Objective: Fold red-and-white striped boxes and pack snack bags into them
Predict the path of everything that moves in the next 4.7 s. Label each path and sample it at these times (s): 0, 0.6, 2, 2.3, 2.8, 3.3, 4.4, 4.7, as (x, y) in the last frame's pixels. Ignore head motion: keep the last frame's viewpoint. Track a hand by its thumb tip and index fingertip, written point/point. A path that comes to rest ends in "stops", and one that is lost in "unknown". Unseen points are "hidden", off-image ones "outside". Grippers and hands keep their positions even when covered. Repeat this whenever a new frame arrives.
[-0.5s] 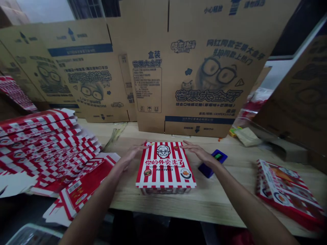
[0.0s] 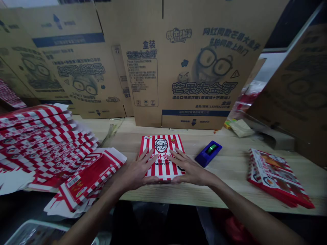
left hand: (157, 178)/(157, 156) (156, 176)/(156, 159) (188, 173)/(189, 156) (187, 169)/(192, 162) (180, 172)/(190, 166) (178, 180)/(190, 163) (181, 177)/(187, 165) (175, 173)/(180, 160)

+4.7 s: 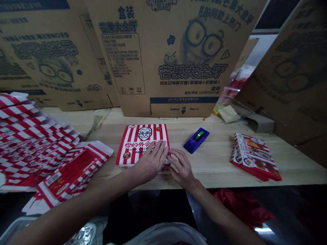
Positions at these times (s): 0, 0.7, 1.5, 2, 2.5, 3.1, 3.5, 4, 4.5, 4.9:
red-and-white striped assembled box: (145, 147) (144, 145) (147, 140) (145, 140) stops
blue tape dispenser: (197, 140) (197, 140) (192, 136) (189, 136) (187, 137) stops
left hand: (162, 163)/(167, 149) (142, 161)/(149, 153) (149, 154)/(154, 147) (143, 155)/(147, 149) (143, 153)/(145, 148) (143, 153)/(145, 148) (142, 154)/(145, 149) (146, 152)/(146, 150) stops
right hand: (169, 166)/(166, 158) (166, 157)/(161, 157) (189, 143)/(196, 135) (193, 138)/(195, 141) (197, 146)/(197, 148) (167, 150)/(169, 154) (147, 152)/(150, 149) (151, 146)/(151, 148) (152, 157)/(153, 148) (152, 145)/(153, 146)

